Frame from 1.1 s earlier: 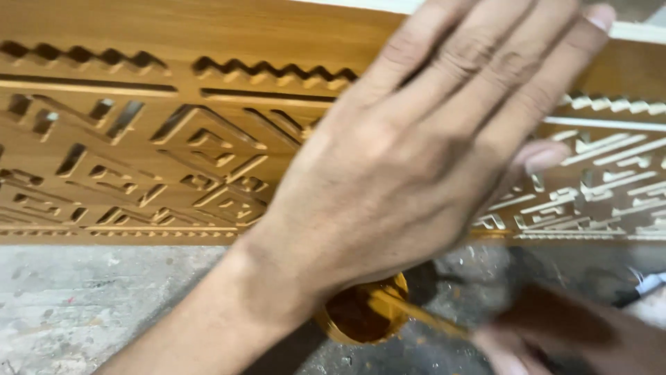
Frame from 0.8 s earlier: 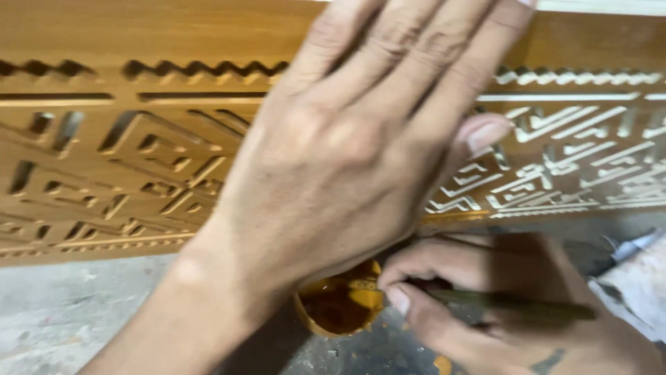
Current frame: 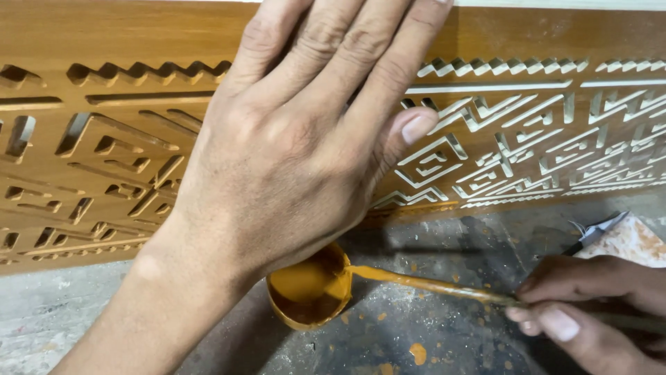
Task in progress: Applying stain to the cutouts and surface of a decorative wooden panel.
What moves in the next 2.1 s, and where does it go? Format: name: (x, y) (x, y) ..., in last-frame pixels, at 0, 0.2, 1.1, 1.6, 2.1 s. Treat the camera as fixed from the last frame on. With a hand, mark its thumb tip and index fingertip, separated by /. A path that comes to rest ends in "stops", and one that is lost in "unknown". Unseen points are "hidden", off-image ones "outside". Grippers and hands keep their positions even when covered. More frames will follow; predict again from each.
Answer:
thin paintbrush: (499, 300) (528, 285) (474, 246) (451, 268) (437, 271)
left hand: (431, 115)/outside (429, 117)/outside (381, 140)/(377, 65) unknown
right hand: (548, 314)/(523, 305) (588, 301)/(567, 285) (489, 277)/(507, 252) (459, 299)/(459, 271) (432, 282)/(442, 266)

